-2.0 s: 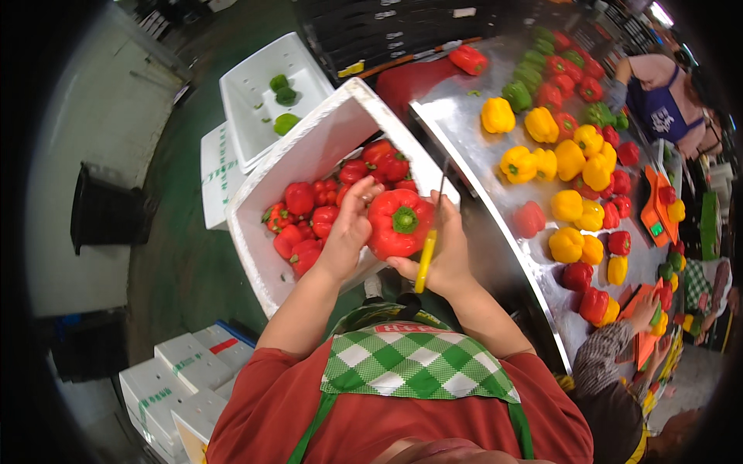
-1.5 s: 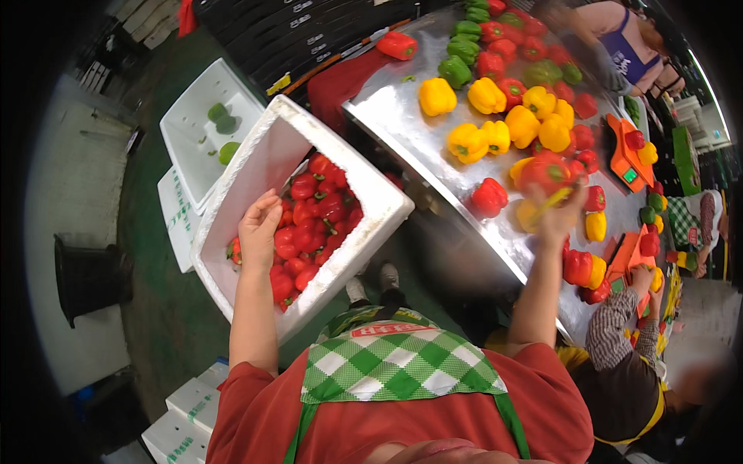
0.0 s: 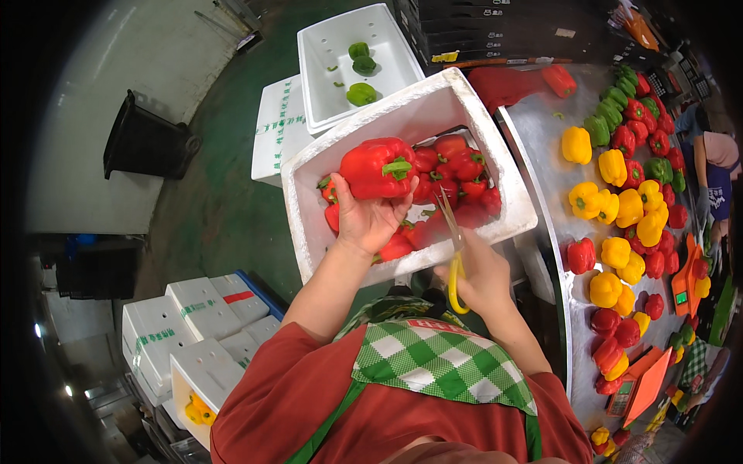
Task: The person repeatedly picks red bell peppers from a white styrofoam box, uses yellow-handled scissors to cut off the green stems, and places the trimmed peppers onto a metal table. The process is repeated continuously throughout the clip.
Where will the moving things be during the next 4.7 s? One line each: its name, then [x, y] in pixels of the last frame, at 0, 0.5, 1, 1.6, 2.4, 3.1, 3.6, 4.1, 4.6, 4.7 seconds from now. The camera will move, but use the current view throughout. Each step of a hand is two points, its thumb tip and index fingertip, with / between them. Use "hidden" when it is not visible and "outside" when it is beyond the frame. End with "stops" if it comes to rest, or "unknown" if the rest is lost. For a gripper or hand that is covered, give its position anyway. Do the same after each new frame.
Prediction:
yellow-handled scissors: [455, 246] [444, 241] [451, 243] [525, 232] [593, 259] [581, 260] [609, 293] [621, 287] [593, 286] [594, 287]
red bell pepper: [378, 169] [395, 185] [397, 187] [476, 229] [545, 250] [539, 247] [601, 261] [653, 300] stops
left hand: [326, 172]/[387, 156] [344, 191]/[399, 173] [348, 199]/[398, 171] [487, 282]/[486, 191] [545, 257]/[561, 222] [560, 230]/[570, 225] [436, 158]/[440, 161] [403, 209]/[399, 179] [437, 211]/[444, 182] [438, 209]/[441, 178]
right hand: [436, 271]/[460, 229] [424, 262]/[451, 221] [442, 253]/[456, 225] [534, 239]/[490, 203] [590, 263]/[576, 230] [566, 263]/[580, 229] [612, 270]/[621, 267] [627, 271]/[638, 272] [583, 273]/[601, 269] [584, 275]/[601, 270]

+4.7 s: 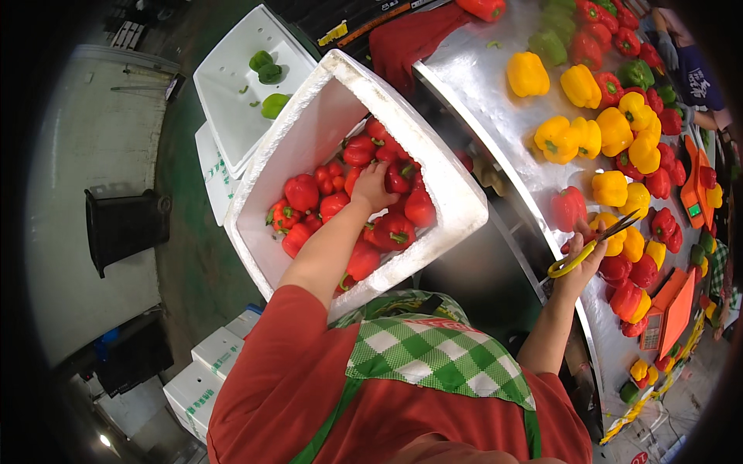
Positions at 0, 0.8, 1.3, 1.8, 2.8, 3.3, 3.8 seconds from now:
yellow-handled scissors: [591, 245] [398, 279] [420, 266] [463, 283] [638, 250] [599, 239] [589, 265]
red bell pepper: [397, 179] [313, 254] [338, 246] [349, 251] [646, 235] hidden hidden
left hand: [394, 195]/[386, 161] [341, 266]/[297, 246] [365, 268]/[315, 225] [369, 271]/[322, 227] [345, 194]/[337, 175] [410, 204]/[394, 173] [407, 164]/[402, 142]
right hand: [576, 234]/[597, 220] [387, 303]/[391, 257] [413, 279]/[415, 247] [444, 271]/[450, 246] [639, 237]/[657, 240] [586, 231]/[610, 225] [577, 257]/[596, 250]

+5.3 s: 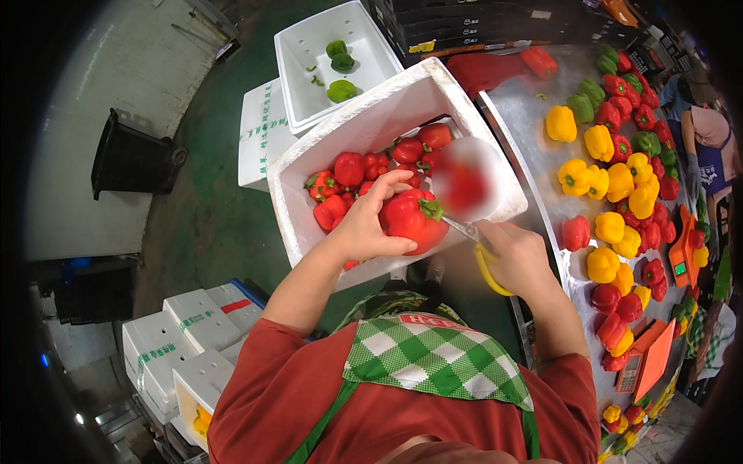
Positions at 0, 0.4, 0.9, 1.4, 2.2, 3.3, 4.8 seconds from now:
yellow-handled scissors: [477, 241] [531, 224] [539, 232] [638, 260] [602, 263] [465, 237] [485, 203]
red bell pepper: [414, 220] [419, 195] [497, 216] [641, 242] [644, 275] stops
red bell pepper: hidden hidden hidden hidden [430, 220] [406, 196] [445, 212]
left hand: [411, 245]/[410, 176] [390, 162]/[432, 175] [476, 176]/[500, 183] [445, 174]/[440, 180] [425, 234]/[425, 206] [423, 225]/[388, 172] [392, 188]/[377, 159]
right hand: [483, 250]/[482, 226] [503, 235]/[515, 205] [500, 246]/[534, 195] [633, 241]/[653, 252] [593, 252]/[607, 248] [456, 257]/[469, 217] [475, 207]/[455, 188]

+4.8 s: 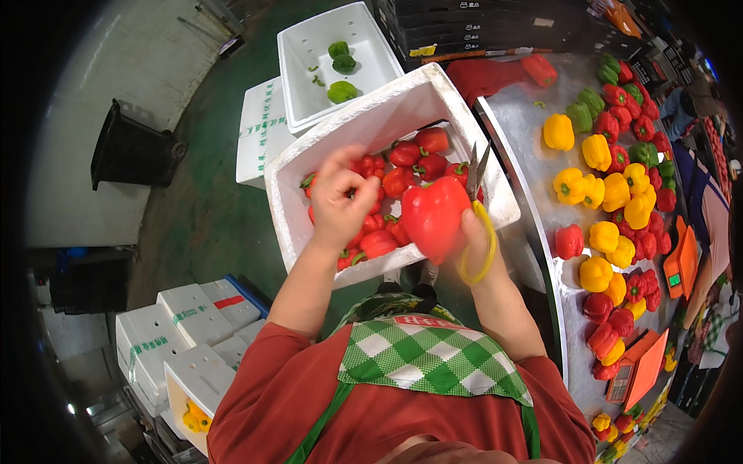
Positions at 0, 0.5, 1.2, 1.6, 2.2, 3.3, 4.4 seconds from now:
yellow-handled scissors: [477, 209] [470, 214] [474, 223] [586, 261] [605, 289] [475, 242] [458, 243]
red bell pepper: [435, 217] [432, 225] [443, 220] [576, 232] [630, 281] stops
red bell pepper: hidden hidden hidden hidden hidden [366, 168] [395, 195]
left hand: [385, 191]/[371, 162] [424, 226]/[443, 192] [443, 205]/[445, 186] [386, 172]/[386, 172] [401, 214]/[403, 185] [327, 174]/[371, 162] [347, 193]/[394, 184]
right hand: [466, 212]/[448, 193] [467, 216]/[436, 199] [435, 239]/[476, 189] [574, 241]/[598, 235] [607, 276]/[616, 278] [462, 257]/[481, 216] [452, 249]/[457, 225]

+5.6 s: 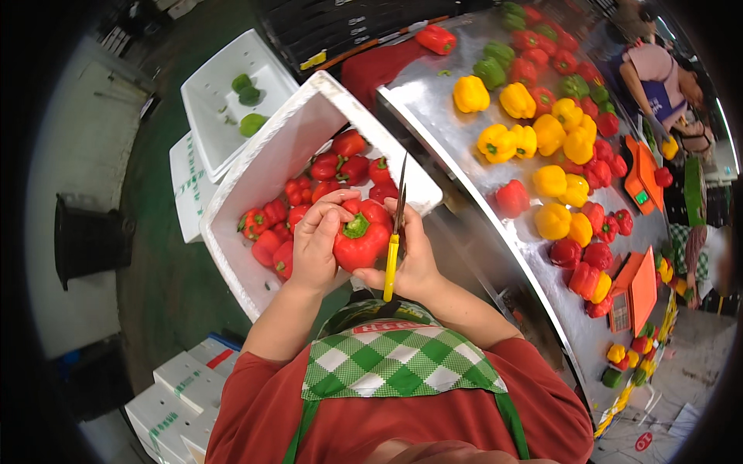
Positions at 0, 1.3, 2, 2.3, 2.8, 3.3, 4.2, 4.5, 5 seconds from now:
yellow-handled scissors: [395, 235] [523, 205] [387, 245] [368, 239] [370, 238] [387, 245] [530, 241] [600, 238] [559, 228]
red bell pepper: [362, 235] [593, 239] stops
red bell pepper: hidden [272, 247] [295, 211] [298, 208] [306, 216] [305, 216] [513, 201] [604, 216] [603, 217]
left hand: [333, 214]/[349, 218] [294, 273]/[298, 234] [244, 218]/[296, 195] [251, 220]/[297, 197] [271, 228]/[304, 207] [281, 235]/[294, 203] [306, 210]/[302, 181] [307, 228]/[298, 229] [342, 254]/[340, 227]
right hand: [356, 275]/[388, 201] [514, 201]/[526, 186] [371, 272]/[376, 220] [374, 256]/[367, 220] [375, 246]/[366, 219] [372, 253]/[372, 222] [547, 213]/[523, 189] [613, 225]/[605, 221] [561, 218]/[561, 215]

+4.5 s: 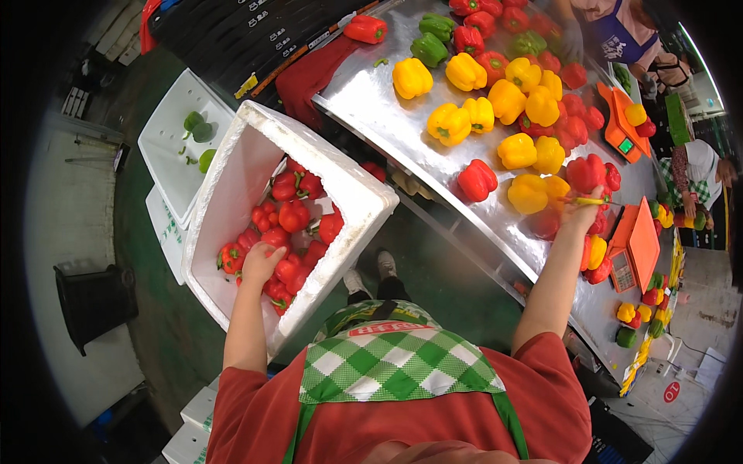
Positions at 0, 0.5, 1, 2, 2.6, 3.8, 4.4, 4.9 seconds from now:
yellow-handled scissors: [585, 201] [536, 200] [514, 207] [492, 236] [487, 231] [335, 277] [312, 277] [307, 269]
red bell pepper: hidden hidden hidden hidden [303, 243] [222, 251] [216, 244] [219, 250]
left hand: [281, 252]/[273, 254] [322, 267]/[315, 240] [324, 266]/[314, 242] [314, 256]/[307, 238] [311, 251]/[290, 233] [193, 269]/[221, 232] [186, 276]/[220, 233] [199, 290]/[221, 241]
right hand: [598, 185]/[588, 181] [535, 191]/[537, 185] [508, 201]/[512, 192] [485, 231]/[487, 220] [477, 228]/[481, 213] [329, 305]/[317, 255] [314, 303]/[300, 256] [303, 296]/[295, 248]

